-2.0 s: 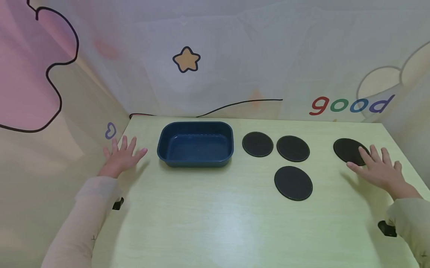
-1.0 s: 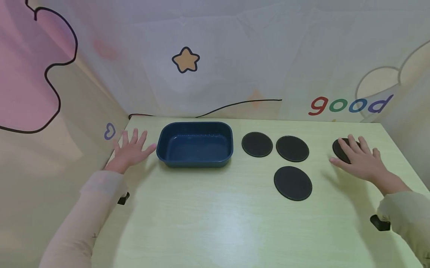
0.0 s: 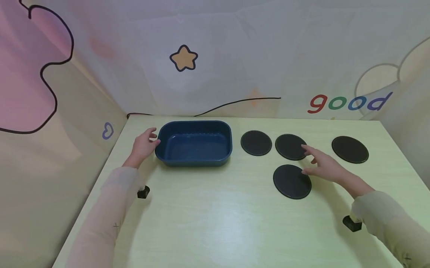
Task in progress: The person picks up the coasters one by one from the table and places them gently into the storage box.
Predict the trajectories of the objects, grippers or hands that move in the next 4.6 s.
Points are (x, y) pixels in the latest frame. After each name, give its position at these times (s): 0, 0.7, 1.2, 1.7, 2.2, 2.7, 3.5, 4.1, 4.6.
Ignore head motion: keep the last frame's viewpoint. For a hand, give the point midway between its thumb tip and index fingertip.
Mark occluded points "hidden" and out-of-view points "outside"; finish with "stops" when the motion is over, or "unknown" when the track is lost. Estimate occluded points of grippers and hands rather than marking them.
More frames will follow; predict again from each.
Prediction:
black round coaster: (292, 182) (292, 182) (292, 182) (292, 182) (293, 182) (288, 173) (252, 144) (221, 138) (200, 139)
right hand: (298, 156) (292, 165) (291, 169) (292, 168) (295, 164) (293, 156) (263, 135) (236, 130) (216, 131)

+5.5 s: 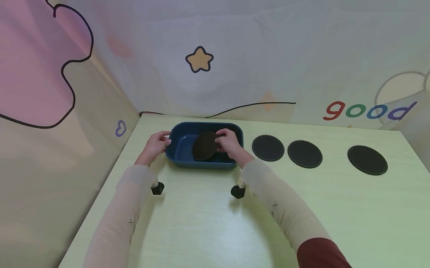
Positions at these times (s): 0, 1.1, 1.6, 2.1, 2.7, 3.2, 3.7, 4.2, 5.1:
black round coaster: (268, 147) (268, 147) (268, 147) (268, 147) (269, 148) (266, 153) (264, 158) (265, 159) (266, 152)
right hand: (218, 136) (236, 133) (253, 135) (266, 135) (267, 137) (266, 143) (266, 148) (268, 147) (274, 139)

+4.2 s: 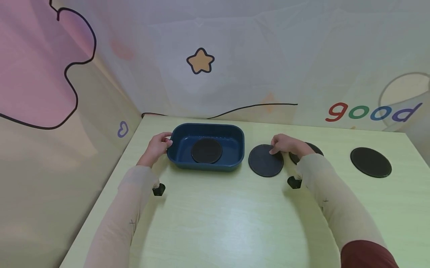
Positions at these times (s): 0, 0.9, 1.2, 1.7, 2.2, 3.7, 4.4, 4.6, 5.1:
black round coaster: (266, 161) (267, 153) (268, 144) (252, 135) (227, 137) (206, 148) stops
right hand: (270, 148) (276, 140) (277, 134) (264, 127) (241, 129) (220, 140) (224, 139) (225, 135) (239, 129)

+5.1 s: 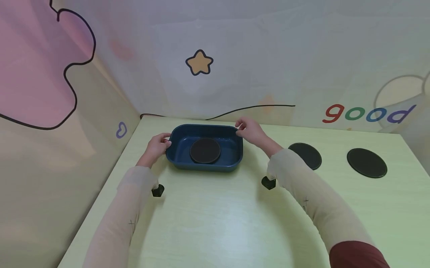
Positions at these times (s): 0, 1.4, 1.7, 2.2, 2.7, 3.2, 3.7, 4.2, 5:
right hand: (237, 130) (292, 142) (298, 144) (302, 147) (302, 149) (304, 153) (304, 155) (305, 152) (310, 152)

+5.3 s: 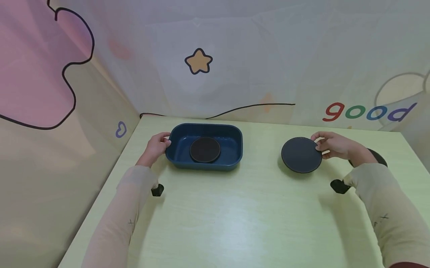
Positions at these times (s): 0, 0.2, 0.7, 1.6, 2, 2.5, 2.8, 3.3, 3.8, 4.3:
black round coaster: (302, 155) (297, 151) (279, 145) (237, 140) (222, 142) (211, 144) (207, 145) (205, 146) (205, 148) (205, 149)
right hand: (309, 144) (305, 141) (288, 136) (249, 132) (235, 133) (225, 136) (221, 137) stops

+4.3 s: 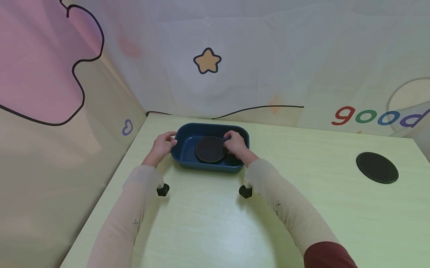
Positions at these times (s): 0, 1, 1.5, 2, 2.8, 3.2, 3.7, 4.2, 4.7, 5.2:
black round coaster: (377, 167) (377, 167) (377, 167) (377, 167) (377, 167) (377, 167) (377, 167) (377, 167) (372, 169) (358, 169)
right hand: (226, 141) (247, 135) (270, 134) (302, 130) (337, 140) (349, 146) (366, 155) (367, 161) (363, 162) (353, 163)

